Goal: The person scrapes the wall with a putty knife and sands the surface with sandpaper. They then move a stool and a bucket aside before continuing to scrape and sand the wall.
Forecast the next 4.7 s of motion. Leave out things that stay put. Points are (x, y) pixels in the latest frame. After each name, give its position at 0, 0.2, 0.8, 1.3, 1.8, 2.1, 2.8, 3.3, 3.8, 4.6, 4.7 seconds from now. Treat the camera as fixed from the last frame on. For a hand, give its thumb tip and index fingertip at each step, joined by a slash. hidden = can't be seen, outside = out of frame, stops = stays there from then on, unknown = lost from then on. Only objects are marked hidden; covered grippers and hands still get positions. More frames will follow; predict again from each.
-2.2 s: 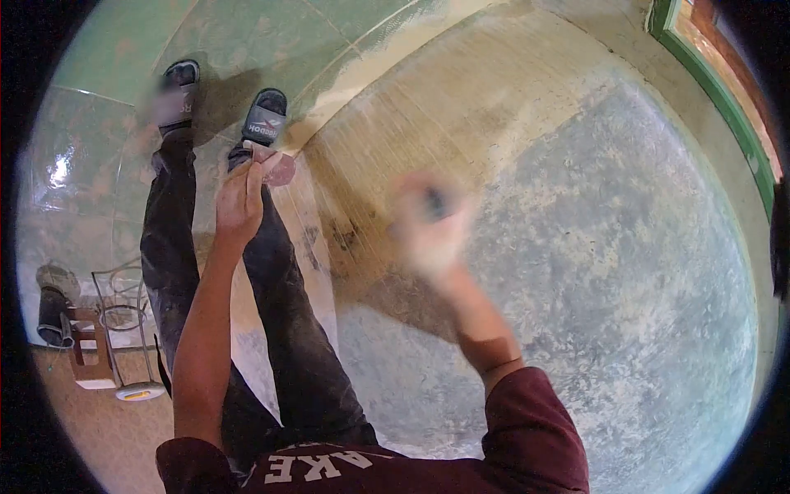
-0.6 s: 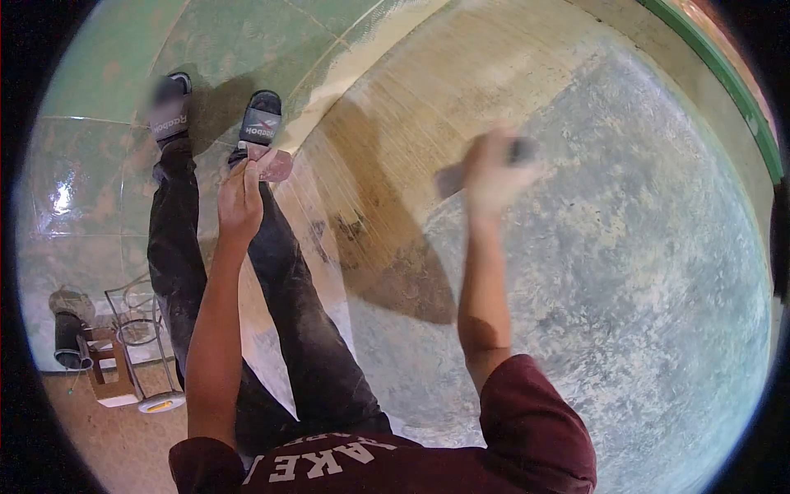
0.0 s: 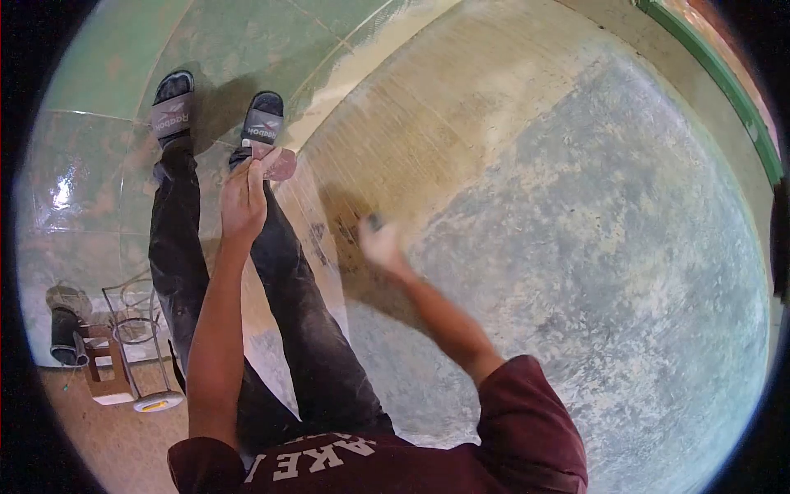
putty knife with black and green handle: (373, 224) (402, 229) (479, 173) (470, 178) (441, 192) (314, 299) (431, 251) (409, 223) (395, 217) (377, 252) (471, 193)
reddish piece of sandpaper: (276, 162) (279, 168) (275, 170) (272, 177) (263, 199) (226, 245) (226, 284) (223, 275) (224, 269) (228, 255) (229, 256)
left hand: (256, 163)/(274, 153) (259, 174)/(270, 161) (260, 175)/(271, 163) (254, 178)/(268, 170) (251, 203)/(261, 195) (204, 261)/(220, 235) (211, 288)/(225, 276) (209, 279)/(220, 265) (207, 272)/(221, 262) (211, 262)/(223, 250) (212, 263)/(222, 251)
right hand: (367, 218)/(370, 222) (380, 213)/(381, 211) (441, 153)/(437, 163) (429, 170)/(429, 178) (383, 206)/(386, 212) (309, 291)/(311, 283) (393, 237)/(387, 246) (359, 232)/(364, 239) (370, 224)/(377, 219) (352, 240)/(351, 242) (415, 180)/(416, 186)

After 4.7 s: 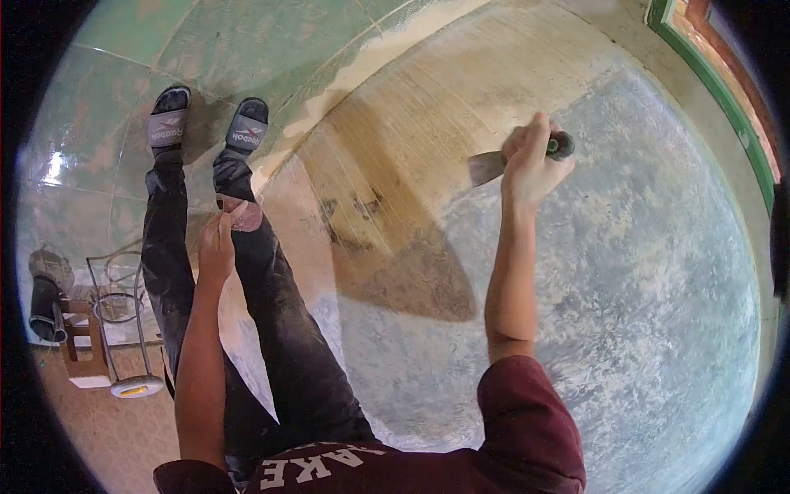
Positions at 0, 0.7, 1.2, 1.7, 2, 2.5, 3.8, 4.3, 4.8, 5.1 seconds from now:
putty knife with black and green handle: (518, 157) (297, 293) (299, 285) (298, 277) (351, 235) (300, 275) (393, 206) (344, 240) (313, 248) (406, 203)
reddish piece of sandpaper: (243, 214) (239, 216) (236, 226) (234, 225) (230, 225) (227, 226) (237, 219) stops
left hand: (223, 219)/(235, 209) (220, 219)/(236, 212) (218, 230)/(234, 220) (216, 233)/(231, 221) (210, 229)/(226, 219) (206, 228)/(224, 219) (217, 224)/(235, 211) (211, 223)/(232, 210) stops
right hand: (468, 140)/(466, 148) (300, 284)/(305, 278) (300, 276)/(303, 272) (298, 265)/(298, 263) (340, 232)/(345, 231) (300, 273)/(301, 269) (338, 226)/(343, 224) (326, 249)/(328, 245) (307, 244)/(312, 244) (353, 189)/(351, 191)

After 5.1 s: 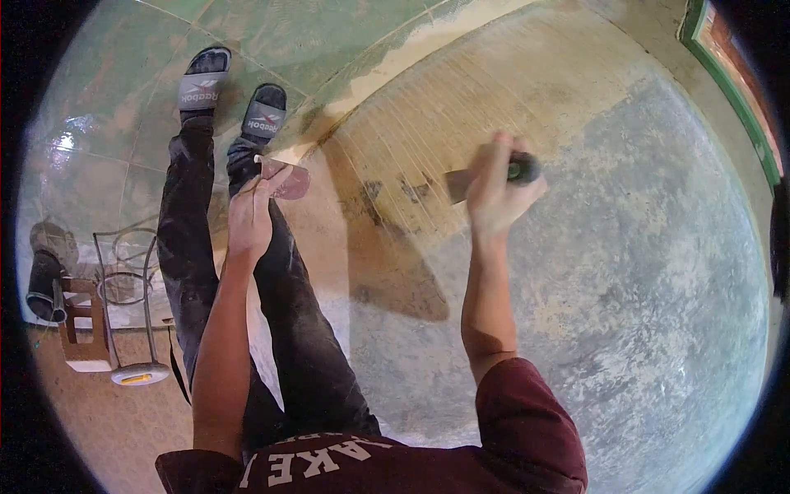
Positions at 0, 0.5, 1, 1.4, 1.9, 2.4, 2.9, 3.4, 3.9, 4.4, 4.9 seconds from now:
putty knife with black and green handle: (496, 177) (482, 204) (447, 202) (479, 207) (443, 204) (424, 207) (420, 209) (446, 208) (510, 190) (479, 195) (472, 196)
reddish piece of sandpaper: (288, 179) (283, 184) (282, 190) (278, 189) (274, 185) (273, 179) (270, 182) (271, 176) (276, 175) stops
left hand: (261, 180)/(286, 169) (259, 186)/(284, 176) (258, 191)/(282, 180) (253, 191)/(276, 179) (249, 183)/(274, 174) (246, 181)/(272, 170) (244, 183)/(269, 170) (245, 179)/(270, 167) stops
right hand: (441, 158)/(437, 160) (416, 189)/(415, 188) (405, 204)/(406, 207) (422, 196)/(418, 197) (399, 214)/(404, 207) (413, 208)/(414, 211) (417, 200)/(420, 204) (456, 180)/(455, 189) (489, 162)/(484, 169) (470, 167)/(467, 176) (470, 169)/(462, 182)

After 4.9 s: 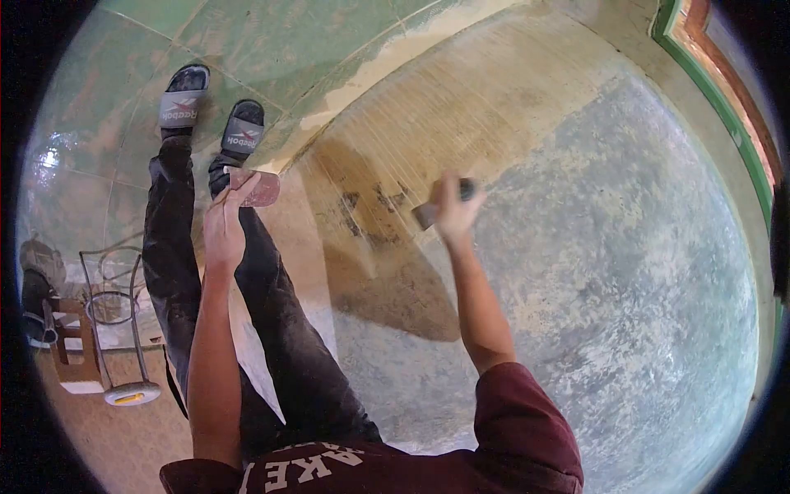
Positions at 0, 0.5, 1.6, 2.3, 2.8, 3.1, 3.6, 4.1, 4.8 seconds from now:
putty knife with black and green handle: (446, 203) (432, 203) (372, 249) (346, 260) (351, 269) (370, 262) (419, 270) (361, 266) (416, 259)
reddish piece of sandpaper: (255, 186) (261, 186) (269, 192) (232, 249) (224, 244) (227, 240) (234, 244) stops
left hand: (231, 192)/(252, 180) (236, 189)/(257, 178) (244, 196)/(265, 182) (205, 260)/(223, 244) (208, 248)/(222, 234) (210, 247)/(227, 231) (213, 249)/(228, 237) (216, 251)/(236, 241) (209, 250)/(231, 237)
right hand: (442, 176)/(436, 190) (435, 180)/(433, 194) (381, 232)/(381, 238) (339, 255)/(341, 255) (353, 252)/(351, 249) (378, 245)/(379, 253) (392, 259)/(392, 259) (352, 262)/(350, 264) (368, 263)/(372, 262)

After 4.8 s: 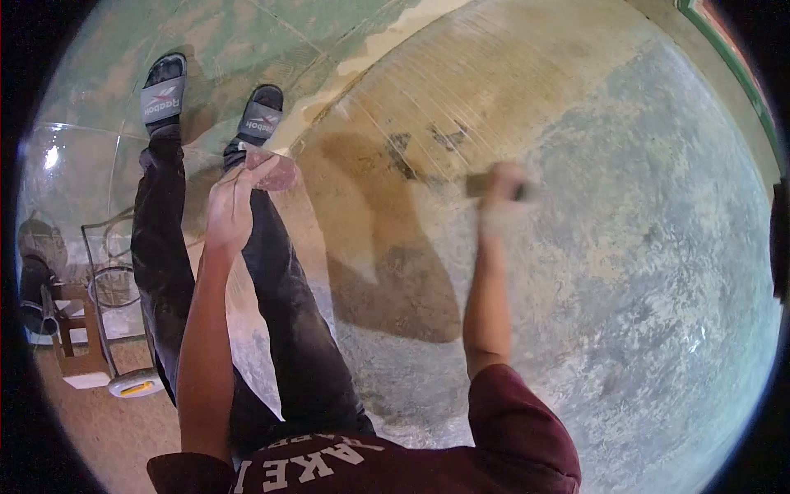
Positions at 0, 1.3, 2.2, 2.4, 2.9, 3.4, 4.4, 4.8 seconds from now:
putty knife with black and green handle: (499, 188) (331, 279) (344, 288) (439, 192) (367, 238) (378, 247) (401, 221) (420, 218)
right hand: (442, 194)/(447, 192) (327, 274)/(328, 266) (338, 279)/(339, 271) (389, 204)/(395, 206) (374, 221)/(373, 225) (362, 220)/(363, 222) (376, 220)/(379, 221) (393, 214)/(393, 220)

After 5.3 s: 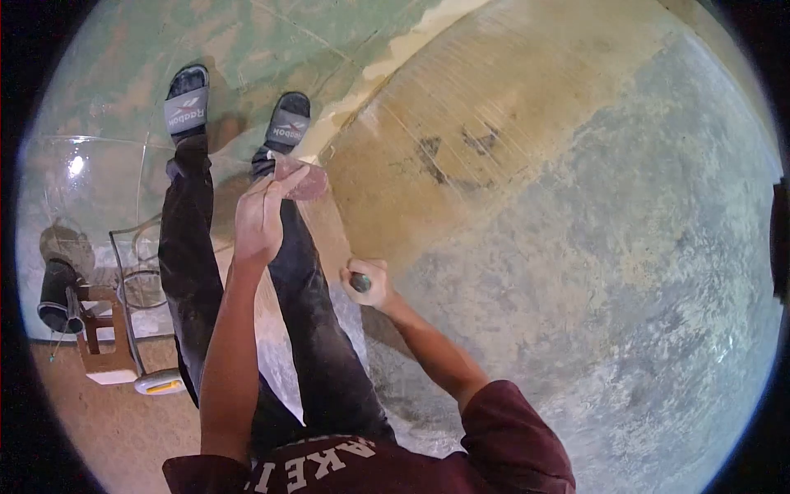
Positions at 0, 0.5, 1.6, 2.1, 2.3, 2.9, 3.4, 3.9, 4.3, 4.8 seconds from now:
putty knife with black and green handle: (359, 282) (391, 275) (360, 262) (306, 310) (431, 230) (337, 274) (358, 280) (403, 243) (410, 238) (356, 362)
reddish piece of sandpaper: (302, 178) (306, 177) (280, 220) (258, 230) (264, 236) (265, 226) (268, 228) (269, 235) (262, 233) (246, 366)
left hand: (273, 183)/(300, 171) (280, 184)/(305, 172) (254, 232)/(273, 219) (236, 232)/(259, 221) (245, 238)/(265, 227) (246, 228)/(269, 216) (250, 233)/(271, 218) (251, 240)/(271, 226) (243, 238)/(263, 223) (221, 383)/(238, 353)
right hand: (359, 269)/(361, 270) (383, 254)/(384, 253) (350, 268)/(353, 263) (309, 306)/(307, 299) (378, 238)/(374, 242) (338, 262)/(338, 266) (344, 264)/(344, 261) (343, 255)/(345, 258) (379, 232)/(376, 238) (347, 359)/(350, 355)

